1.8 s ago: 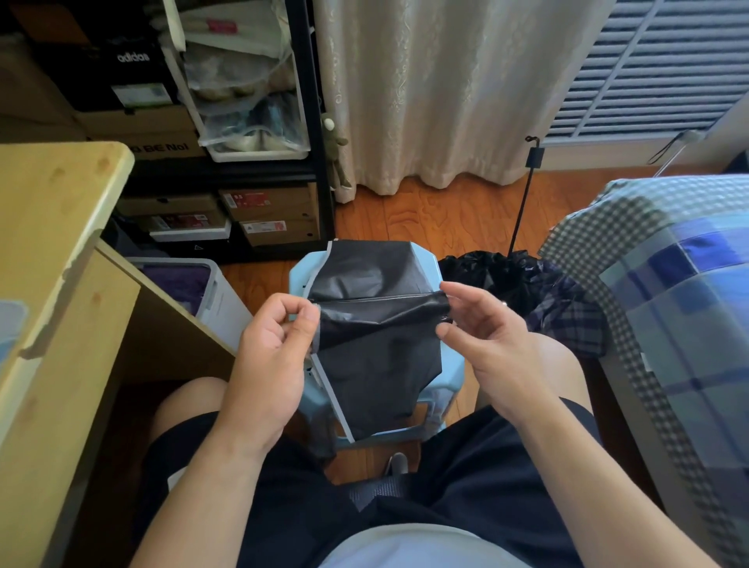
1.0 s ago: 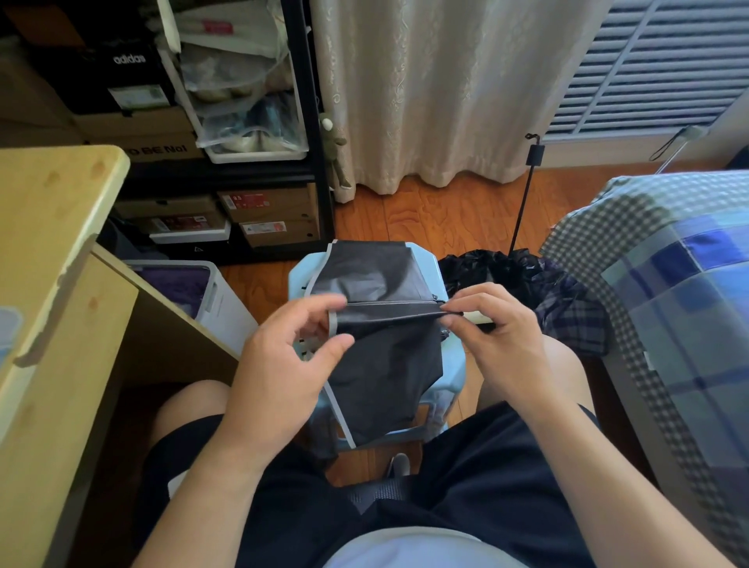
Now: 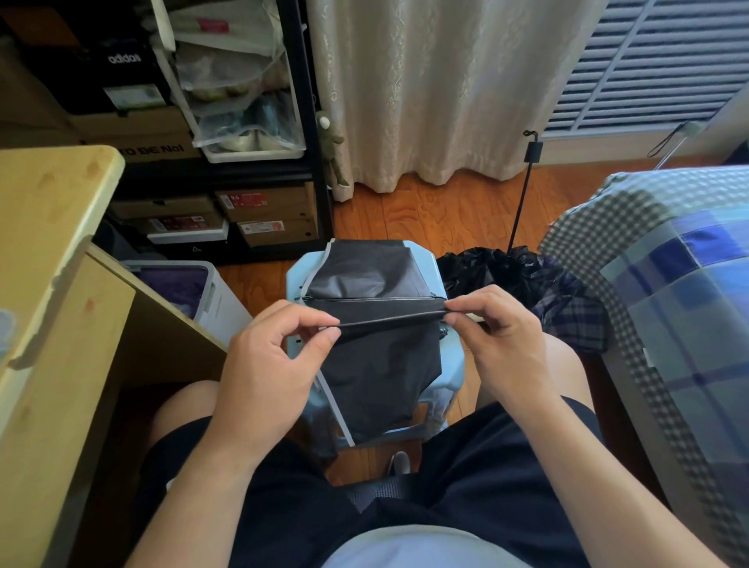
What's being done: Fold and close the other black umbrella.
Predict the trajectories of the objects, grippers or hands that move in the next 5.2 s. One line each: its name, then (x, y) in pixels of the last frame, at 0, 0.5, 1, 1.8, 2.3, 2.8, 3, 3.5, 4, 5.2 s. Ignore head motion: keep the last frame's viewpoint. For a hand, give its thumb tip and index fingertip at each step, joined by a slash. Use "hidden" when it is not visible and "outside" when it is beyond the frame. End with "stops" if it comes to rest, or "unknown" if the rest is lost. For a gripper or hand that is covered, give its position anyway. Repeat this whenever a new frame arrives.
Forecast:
black folding umbrella with white handle: (377, 322) (379, 313) (380, 316) (369, 322) (370, 322) (370, 323) (369, 323) (361, 325) (368, 326) (375, 330)
left hand: (332, 330)/(338, 323) (368, 300)/(372, 274) (353, 302)/(347, 274) (317, 341)/(322, 365) (291, 328)/(314, 332) (291, 327)/(314, 327) (284, 327)/(310, 327) (261, 307)/(287, 306) (308, 324)/(314, 265) (323, 325)/(337, 297)
right hand: (447, 318)/(445, 306) (409, 233)/(410, 220) (471, 334)/(461, 331) (433, 343)/(428, 312) (423, 328)/(423, 311) (420, 329)/(420, 299) (411, 342)/(410, 293) (431, 339)/(419, 289) (412, 348)/(439, 251) (435, 341)/(446, 283)

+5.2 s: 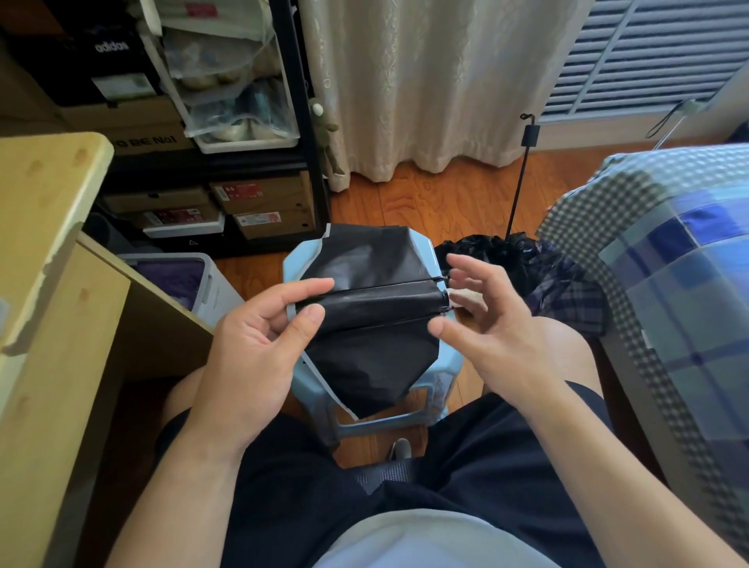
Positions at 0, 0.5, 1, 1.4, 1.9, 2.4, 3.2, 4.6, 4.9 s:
black folding umbrella with white handle: (370, 312) (371, 311) (380, 307) (377, 302) (367, 305) (370, 299) (372, 296) (369, 296) (375, 298)
left hand: (318, 307)/(331, 278) (317, 281)/(321, 272) (381, 310)/(376, 272) (355, 288)/(350, 258) (319, 362)/(329, 375) (315, 301)/(317, 269) (318, 312)/(330, 284) (291, 302)/(303, 282) (329, 342)/(328, 280)
right hand: (431, 322)/(441, 263) (430, 281)/(427, 274) (403, 232)/(401, 217) (452, 285)/(441, 271) (437, 340)/(429, 312) (434, 308)/(434, 257) (453, 286)/(438, 270) (445, 287)/(433, 271) (432, 332)/(428, 271)

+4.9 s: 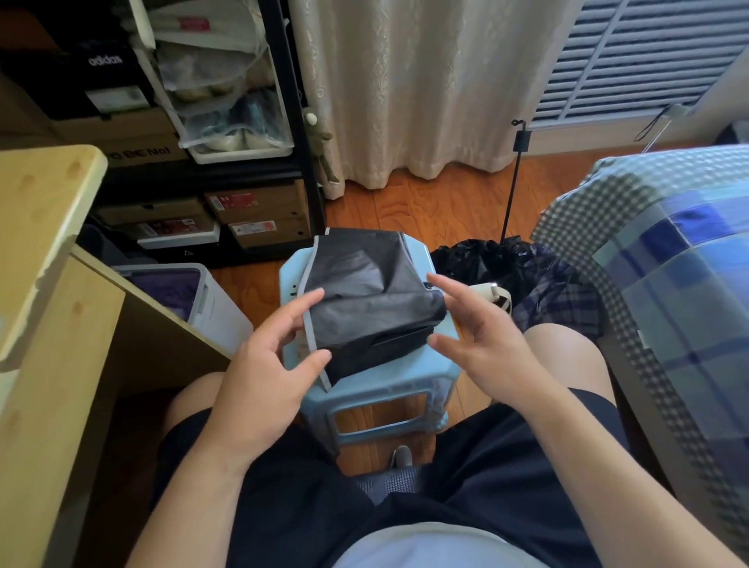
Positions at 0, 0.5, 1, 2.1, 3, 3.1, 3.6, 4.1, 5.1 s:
black folding umbrella with white handle: (372, 305) (371, 304) (372, 306) (368, 309) (372, 300) (374, 295) (369, 302) (375, 327) (369, 324)
left hand: (327, 350)/(325, 287) (328, 334)/(331, 313) (312, 337)/(314, 324) (305, 333)/(306, 325) (337, 238)/(344, 227) (367, 290)/(367, 270) (309, 290)/(300, 271) (296, 304)/(323, 351) (341, 355)/(334, 374)
right hand: (430, 337)/(425, 276) (432, 326)/(432, 290) (436, 318)/(439, 307) (434, 321)/(438, 298) (398, 238)/(397, 230) (394, 244)/(393, 239) (475, 297)/(471, 285) (482, 288)/(492, 313) (421, 317)/(417, 301)

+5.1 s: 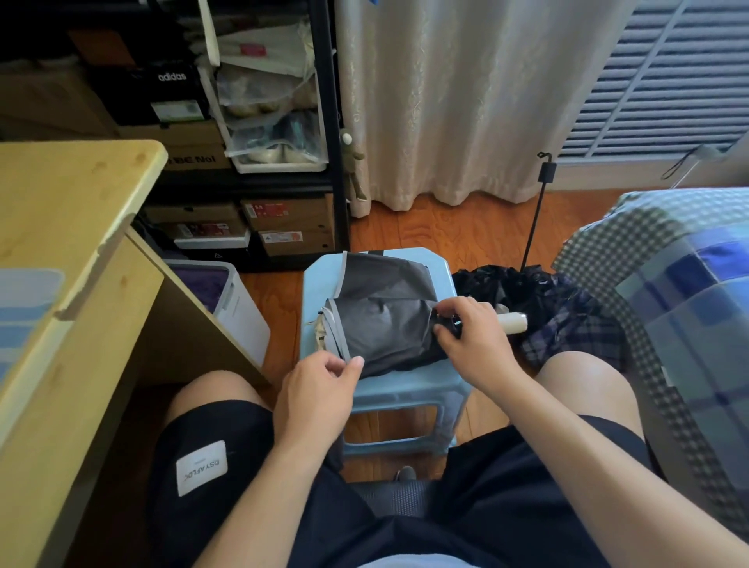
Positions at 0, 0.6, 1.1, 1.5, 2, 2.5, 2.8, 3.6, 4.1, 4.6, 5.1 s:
left hand: (357, 352)/(348, 370) (345, 228)/(350, 241) (338, 236)/(340, 247) (338, 236)/(341, 246) (338, 233)/(341, 242) (344, 236)/(347, 241) (346, 234)/(334, 201) (352, 242)/(335, 225) (348, 246)/(349, 240) stops
right hand: (437, 325)/(435, 309) (433, 293)/(430, 253) (419, 278)/(418, 249) (442, 276)/(451, 254) (453, 274)/(462, 244) (458, 261)/(458, 247) (455, 261)/(454, 247) (442, 259)/(443, 243) (437, 270)/(443, 255) (445, 254)/(446, 243) (451, 247)/(449, 236)

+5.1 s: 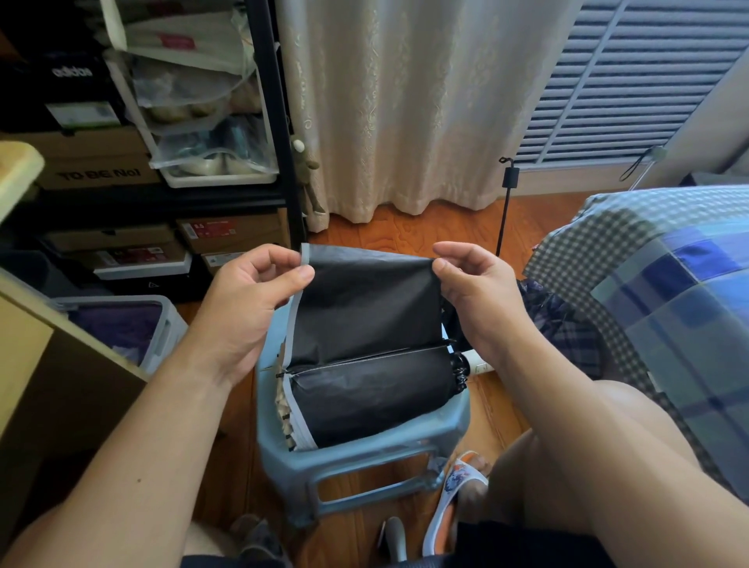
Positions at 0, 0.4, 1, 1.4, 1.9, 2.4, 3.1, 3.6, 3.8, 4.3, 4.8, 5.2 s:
black folding umbrella with white handle: (367, 370) (367, 369) (373, 376) (379, 350) (367, 370) (368, 376) (368, 387) (366, 389) (366, 388) (367, 391) stops
left hand: (314, 269)/(314, 264) (311, 265)/(307, 257) (332, 358)/(322, 334) (295, 349)/(289, 349) (299, 359)/(281, 331) (304, 317)/(293, 302) (320, 325)/(321, 320) (318, 315)/(315, 287) (309, 309)/(308, 287) (308, 308)/(312, 284) (299, 301)/(304, 278) (297, 292)/(300, 272)
right hand: (435, 265)/(432, 252) (412, 260)/(414, 272) (483, 358)/(473, 345) (497, 324)/(498, 351) (450, 311)/(446, 305) (396, 312)/(408, 310) (401, 354)/(410, 345) (400, 331)/(422, 334) (395, 343)/(409, 334) (427, 323)/(433, 330) (430, 304)/(444, 288) (437, 287)/(433, 271)

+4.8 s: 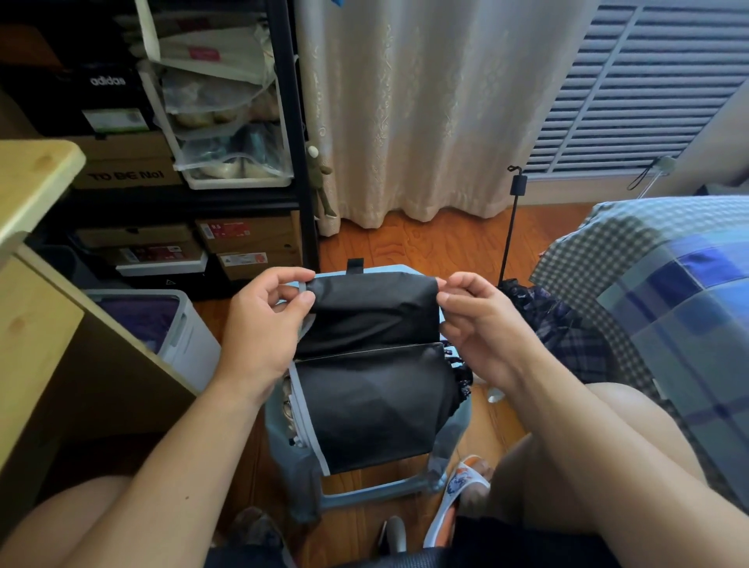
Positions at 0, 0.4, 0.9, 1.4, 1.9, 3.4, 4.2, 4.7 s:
left hand: (309, 292)/(314, 270) (307, 284)/(311, 264) (312, 251)/(314, 237) (355, 323)/(362, 310) (318, 389)/(312, 343) (317, 334)/(311, 316) (320, 270)/(328, 273) (317, 271)/(323, 272)
right hand: (432, 299)/(446, 284) (439, 283)/(437, 269) (432, 273)/(427, 267) (397, 285)/(406, 290) (467, 324)/(468, 318) (413, 330)/(407, 302) (403, 307)/(413, 280) (412, 292)/(419, 273)

